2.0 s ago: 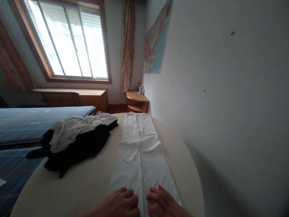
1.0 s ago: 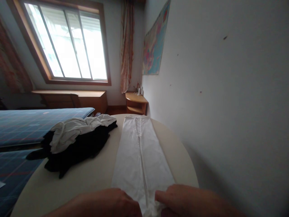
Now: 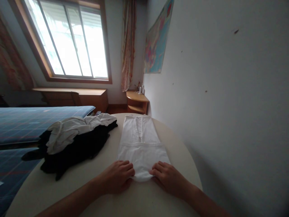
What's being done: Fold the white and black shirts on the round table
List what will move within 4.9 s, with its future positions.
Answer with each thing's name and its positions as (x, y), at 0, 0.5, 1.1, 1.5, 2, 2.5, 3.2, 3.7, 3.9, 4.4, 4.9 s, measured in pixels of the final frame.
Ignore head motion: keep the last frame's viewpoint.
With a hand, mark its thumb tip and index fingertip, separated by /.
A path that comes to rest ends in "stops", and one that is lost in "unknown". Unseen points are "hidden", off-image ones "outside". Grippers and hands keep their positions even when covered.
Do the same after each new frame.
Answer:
white collared shirt: (142, 148) (142, 166) (141, 165) (141, 163) (141, 163) (140, 161) (140, 155) (140, 156) (140, 160) (138, 165) (137, 166)
left hand: (129, 180)/(131, 179) (133, 173)/(137, 170) (136, 163)/(137, 159) (133, 164)/(138, 161) (132, 163)/(136, 163) (126, 160)/(131, 162) (135, 161)/(136, 160) (136, 187)/(137, 186) (133, 200)/(131, 206) (128, 160)/(130, 154) (121, 160)/(122, 158)
right hand: (153, 177)/(151, 176) (151, 175)/(148, 174) (148, 163)/(149, 162) (148, 165)/(148, 163) (148, 165)/(149, 163) (149, 160)/(150, 159) (140, 162)/(142, 156) (148, 146)/(147, 140) (148, 144)/(147, 140) (145, 160)/(146, 154) (144, 160)/(146, 159)

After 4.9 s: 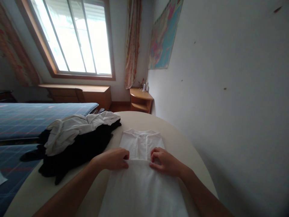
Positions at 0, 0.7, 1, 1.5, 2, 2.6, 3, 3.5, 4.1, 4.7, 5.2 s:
white collared shirt: (143, 172) (142, 171) (142, 171) (142, 171) (143, 167) stops
left hand: (125, 165)/(126, 162) (128, 158)/(129, 157) (124, 161)/(127, 157) (122, 156)/(125, 151) (123, 133)/(125, 131) (123, 130)/(124, 128) (124, 129)/(124, 128) (137, 138)/(139, 131) (132, 139)/(133, 133) (131, 139)/(127, 131) (124, 134)/(124, 125)
right hand: (151, 167)/(153, 165) (152, 159)/(153, 160) (155, 163)/(158, 160) (160, 158)/(160, 156) (163, 134)/(161, 135) (160, 128)/(158, 126) (160, 130)/(157, 128) (140, 140)/(140, 134) (148, 143)/(147, 135) (152, 141)/(154, 133) (158, 135)/(159, 128)

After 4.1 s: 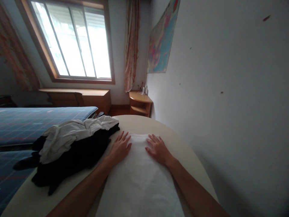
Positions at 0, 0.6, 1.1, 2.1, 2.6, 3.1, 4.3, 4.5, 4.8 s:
white collared shirt: (140, 174) (141, 173) (140, 172) (141, 158) (143, 160) (140, 164) (141, 145) stops
left hand: (131, 145)/(132, 137) (129, 144)/(125, 135) (123, 139)/(122, 130) (126, 130)/(123, 129) (121, 149)/(123, 145) (115, 181)/(122, 166) (125, 148)/(129, 147) (124, 152)/(129, 150) (132, 149)/(129, 150)
right hand: (146, 148)/(146, 140) (151, 146)/(152, 138) (157, 139)/(157, 132) (160, 133)/(162, 128) (169, 148)/(167, 144) (161, 182)/(156, 163) (156, 149)/(154, 147) (158, 152)/(156, 149) (155, 158)/(156, 156)

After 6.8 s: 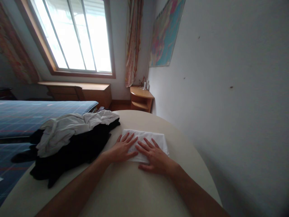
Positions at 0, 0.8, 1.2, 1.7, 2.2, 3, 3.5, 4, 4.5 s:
white collared shirt: (144, 145) (163, 130) (171, 130) (175, 134) stops
white T-shirt: (69, 125) (69, 125) (69, 125) (69, 125) (71, 126) (104, 146) (130, 147) (131, 140) (139, 162)
left hand: (137, 153)/(138, 138) (129, 146)/(129, 137) (129, 145)/(129, 138) (126, 139)/(128, 131) (97, 125)/(95, 123) (134, 143)/(134, 127) (129, 165)/(130, 158) (132, 161)/(133, 142) (122, 138)/(123, 140)
right hand: (139, 168)/(135, 145) (152, 131)/(156, 125) (159, 127)/(164, 124) (150, 138)/(150, 133) (147, 138)/(147, 133) (144, 128)/(141, 127) (145, 146)/(142, 140) (142, 135)/(143, 137) (149, 130)/(150, 136)

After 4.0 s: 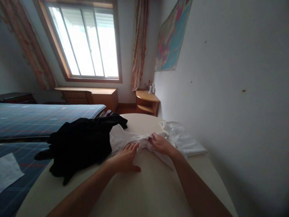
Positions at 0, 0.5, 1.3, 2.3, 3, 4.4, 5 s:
white T-shirt: (139, 143) (147, 165) (151, 164) (149, 160) (147, 151) (145, 145) (145, 139)
left hand: (139, 165)/(140, 145) (130, 141)/(130, 143) (119, 130)/(122, 128) (130, 157)/(130, 150) (123, 133)/(122, 134) (128, 148)/(127, 146) (126, 133)/(124, 127)
right hand: (149, 138)/(150, 141) (156, 134)/(157, 140) (162, 135)/(162, 137) (163, 141)/(164, 140) (170, 130)/(169, 130) (146, 156)/(145, 155) (169, 133)/(167, 131)

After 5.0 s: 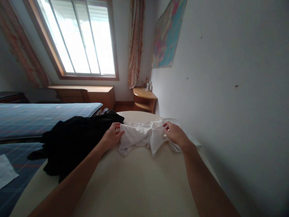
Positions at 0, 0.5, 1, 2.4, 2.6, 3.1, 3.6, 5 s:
white T-shirt: (141, 136) (139, 136) (139, 132) (138, 133) (138, 133) (141, 130) (142, 131) (146, 165)
left hand: (122, 130)/(120, 125) (117, 126)/(117, 125) (117, 129)/(109, 115) (111, 122)/(107, 115) (108, 120)/(107, 115) (111, 128)/(115, 118) (115, 129)/(117, 128) (132, 169)/(139, 152)
right hand: (165, 129)/(163, 127) (157, 133)/(154, 131) (170, 122)/(170, 120) (164, 146)/(160, 142) (163, 140)/(160, 139) (172, 117)/(170, 115) (175, 117)/(172, 115) (156, 139)/(154, 138)

